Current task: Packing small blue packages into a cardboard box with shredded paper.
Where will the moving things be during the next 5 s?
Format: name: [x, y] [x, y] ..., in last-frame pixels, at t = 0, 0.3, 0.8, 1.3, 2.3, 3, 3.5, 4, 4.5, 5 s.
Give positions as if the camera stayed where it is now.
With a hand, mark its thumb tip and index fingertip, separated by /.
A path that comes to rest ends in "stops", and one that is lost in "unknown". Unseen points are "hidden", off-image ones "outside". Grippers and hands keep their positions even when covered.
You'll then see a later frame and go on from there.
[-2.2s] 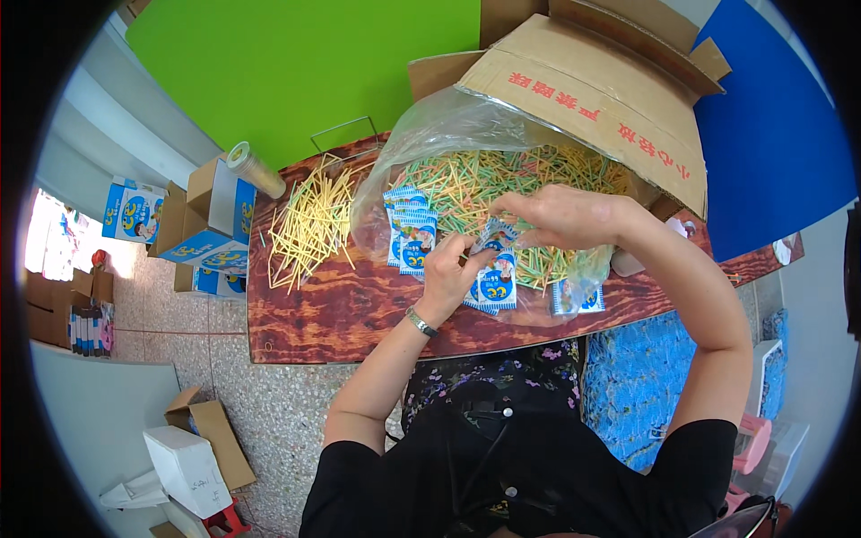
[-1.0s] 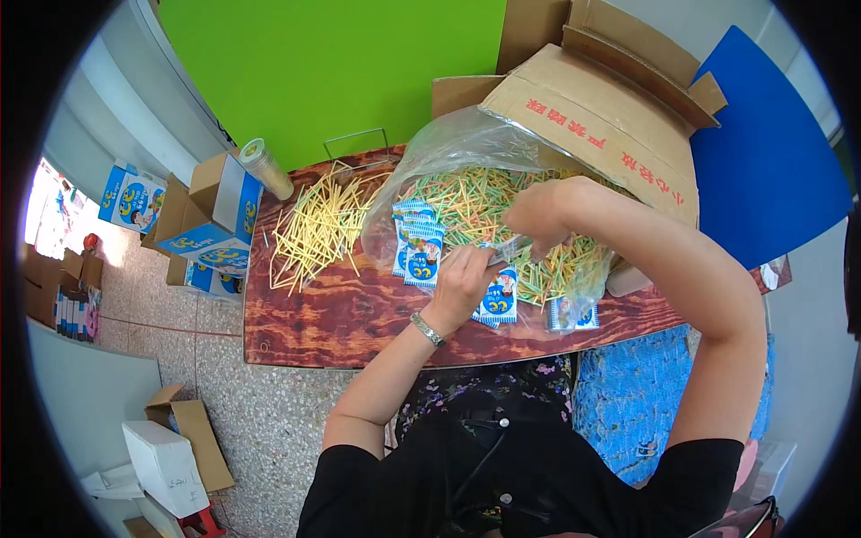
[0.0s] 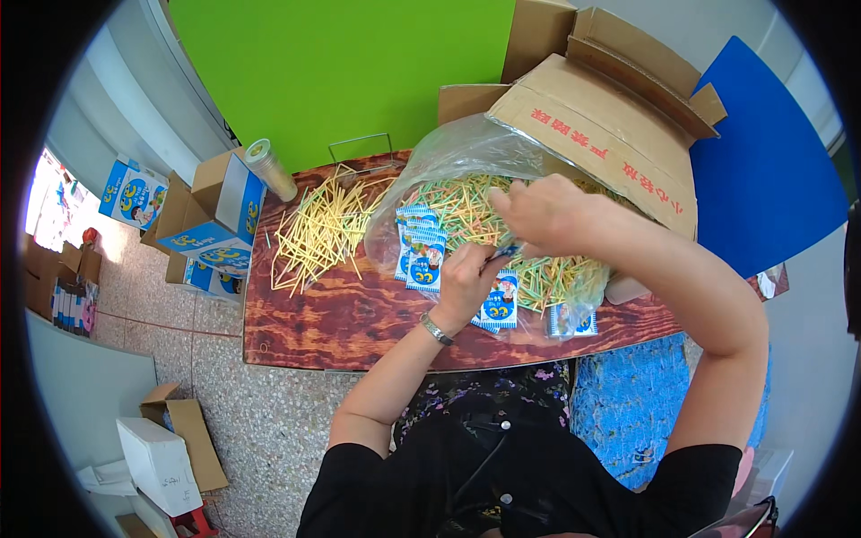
blue candy packet: [503, 249] [495, 250] [492, 255] [476, 258] [420, 271] stops
blue candy packet: [499, 301] [499, 301] [499, 301] [499, 301] [489, 301] [490, 288] [483, 287] [474, 267] [488, 215] [496, 200]
left hand: [503, 260]/[492, 257] [491, 260]/[483, 258] [493, 268]/[481, 265] [472, 270]/[469, 261] [473, 298]/[466, 283] [485, 298]/[466, 305] [479, 295]/[464, 302] [477, 277]/[456, 290] [492, 220]/[483, 234] [496, 189]/[495, 199]
right hand: [532, 251]/[506, 201] [537, 219]/[526, 202] [532, 223]/[501, 190] [497, 267]/[482, 240] [506, 278]/[508, 272] [530, 247]/[526, 226] [533, 246]/[530, 234] [545, 224]/[542, 215] [538, 236]/[537, 247] [535, 225]/[533, 234]

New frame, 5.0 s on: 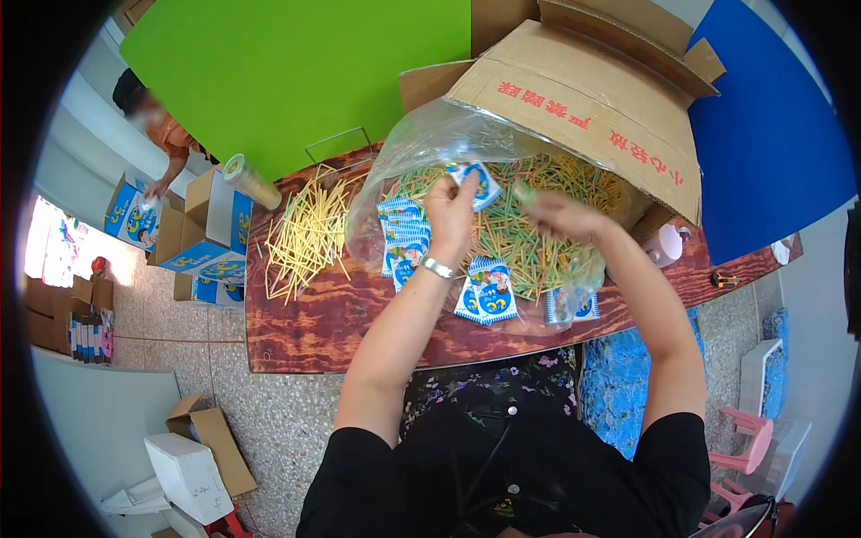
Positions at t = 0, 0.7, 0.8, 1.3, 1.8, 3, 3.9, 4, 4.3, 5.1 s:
blue candy packet: [475, 186] [511, 270] [518, 279] [470, 247] [475, 245] [460, 238] [469, 237] [470, 237] [477, 221] [419, 274]
bunch of mostly green candy sticks: [525, 196] [529, 196] [530, 196] [534, 196] [517, 223] [480, 221] [477, 221] [478, 223] [479, 209] [431, 267]
left hand: [475, 173]/[476, 184] [495, 281]/[490, 278] [507, 295]/[499, 292] [473, 261]/[457, 264] [471, 260]/[456, 255] [452, 257]/[445, 252] [470, 250]/[461, 239] [472, 247]/[462, 236] [481, 233]/[468, 218] [417, 283]/[408, 268]
right hand: [524, 206]/[524, 216] [520, 208]/[514, 201] [521, 205]/[515, 198] [526, 207]/[517, 197] [517, 239]/[528, 240] [521, 231]/[517, 232] [501, 211]/[500, 212] [500, 209]/[500, 208] [503, 199]/[487, 192] [437, 352]/[435, 345]

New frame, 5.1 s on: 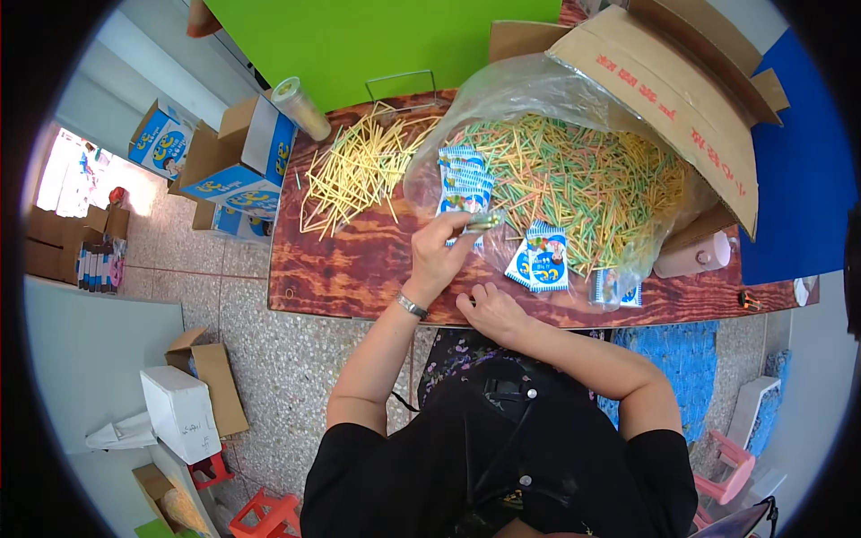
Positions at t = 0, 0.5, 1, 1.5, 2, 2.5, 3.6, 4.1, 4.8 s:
blue candy packet: [482, 223] [504, 243] [502, 243] [466, 217] [459, 206] [456, 215] stops
blue candy packet: [546, 261] [546, 261] [546, 261] [546, 261] [546, 261] [538, 257] [535, 240] stops
bunch of mostly green candy sticks: [494, 219] [517, 241] [511, 241] hidden hidden hidden hidden hidden hidden
left hand: [475, 233]/[470, 216] [493, 251]/[495, 233] [493, 258]/[493, 234] [464, 257]/[466, 230] [462, 236]/[467, 222] [521, 262]/[517, 253] [510, 250]/[514, 232] [530, 260]/[513, 261] [531, 251]/[512, 253]
right hand: [474, 311]/[474, 302] [544, 252]/[548, 216] [535, 241]/[527, 221] [487, 205]/[488, 196] [555, 240]/[564, 226] [550, 246]/[553, 238] [550, 246]/[552, 234] [573, 234]/[572, 216] [602, 227]/[614, 206]

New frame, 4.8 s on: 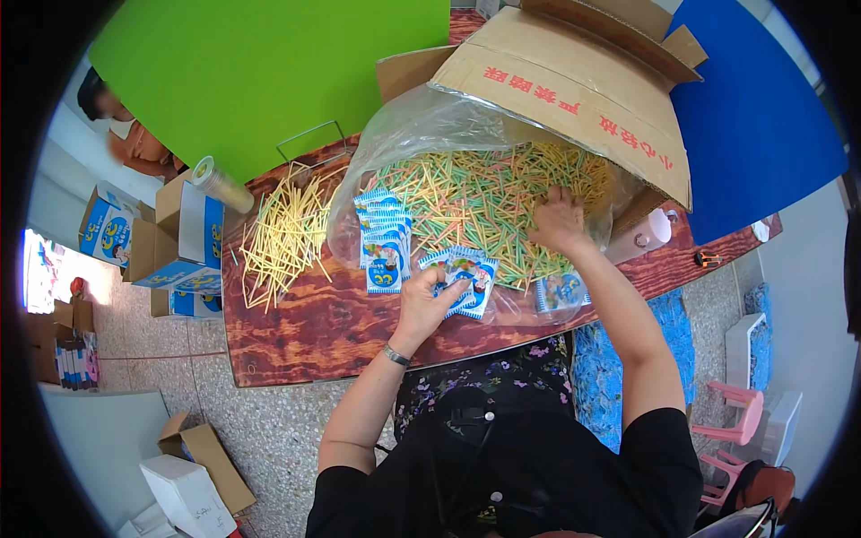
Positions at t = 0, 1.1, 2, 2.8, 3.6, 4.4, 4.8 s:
blue candy packet: [461, 276] [455, 271] [454, 269] [447, 267] [450, 267] [442, 247] [446, 250]
blue candy packet: [433, 265] [433, 265] [433, 265] [433, 265] [423, 258] [419, 240] [420, 240]
bunch of yellow candy sticks: hidden hidden [525, 178] [526, 177] hidden [466, 224] [470, 228]
left hand: [464, 283]/[446, 289] [456, 281]/[437, 286] [458, 279]/[438, 285] [451, 279]/[435, 285] [449, 279]/[435, 275] [447, 257]/[430, 256] [440, 260]/[428, 255]
right hand: [534, 236]/[542, 212] [530, 204]/[516, 186] [522, 188]/[529, 172] [511, 175]/[509, 188] [533, 213]/[535, 213] [491, 228]/[488, 215] [494, 231]/[488, 218]

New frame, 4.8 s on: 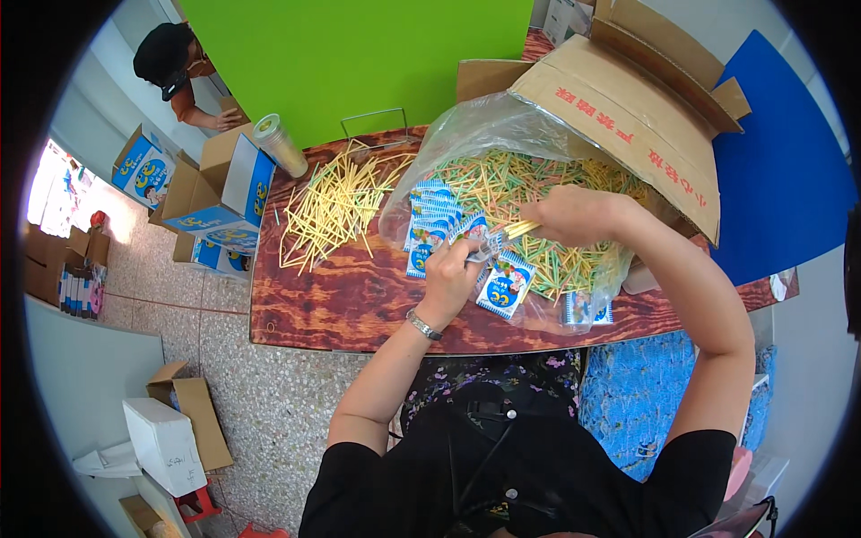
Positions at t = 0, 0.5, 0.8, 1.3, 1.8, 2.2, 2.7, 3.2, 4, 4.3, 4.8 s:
blue candy packet: [490, 247] [492, 244] [488, 244] [403, 273] [432, 259] stops
blue candy packet: [472, 230] [476, 226] [474, 227] [441, 263] [462, 281] [490, 277] [488, 272] [483, 269] [497, 193] [531, 193] [513, 208]
bunch of yellow candy sticks: [519, 229] [508, 235] [495, 236] hidden hidden hidden hidden hidden hidden hidden hidden
bunch of pastel candy sticks: hidden hidden hidden hidden hidden hidden hidden hidden [543, 218] [537, 247] [545, 228]
left hand: [484, 254]/[474, 247] [495, 251]/[486, 239] [493, 260]/[482, 238] [423, 286]/[414, 266] [454, 268]/[421, 224] [480, 283]/[472, 290] [485, 285]/[461, 291] [485, 284]/[463, 289] [503, 198]/[491, 218] [535, 196]/[523, 212] [514, 217]/[501, 226]
right hand: [541, 235]/[538, 222] [537, 234]/[536, 229] [526, 229]/[503, 204] [463, 254]/[457, 244] [461, 266]/[466, 250] [493, 271]/[498, 258] [558, 181]/[557, 169] [551, 164]/[551, 156] [551, 217]/[550, 229] [533, 253]/[531, 261] [546, 241]/[544, 247]

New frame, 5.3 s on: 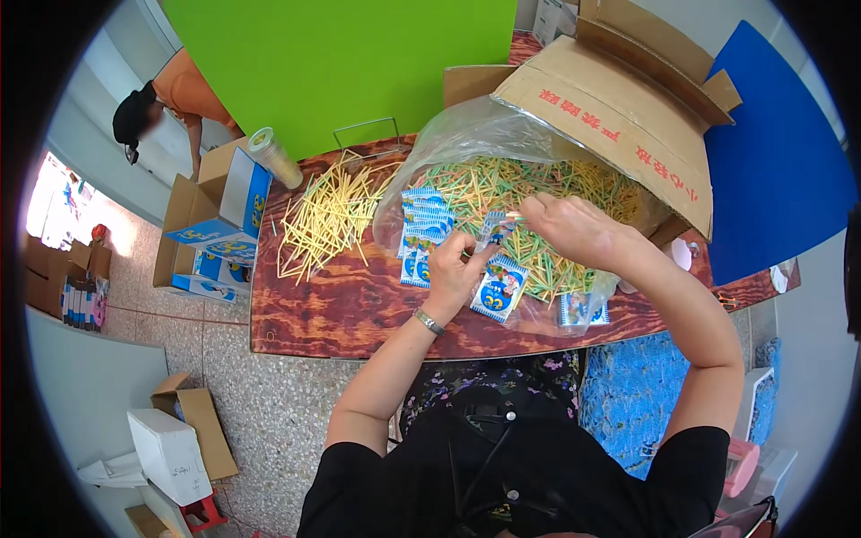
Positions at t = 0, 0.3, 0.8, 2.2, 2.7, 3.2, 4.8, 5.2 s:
blue candy packet: [492, 231] [497, 242] [498, 243] [428, 274] stops
blue candy packet: [499, 289] [499, 289] [499, 289] [499, 289] [499, 289] [496, 278] [487, 263] [490, 257]
left hand: [493, 247]/[471, 254] [488, 251]/[477, 249] [493, 249]/[485, 245] [420, 278]/[411, 281] [416, 279]/[405, 271] [488, 279]/[479, 269] [485, 276]/[476, 281] [493, 266]/[476, 275]
right hand: [544, 223]/[541, 214] [536, 226]/[537, 225] [537, 228]/[542, 226] [516, 276]/[527, 263] [517, 270]/[524, 260] [531, 267]/[529, 261] [536, 163]/[539, 154] [539, 209]/[535, 218]

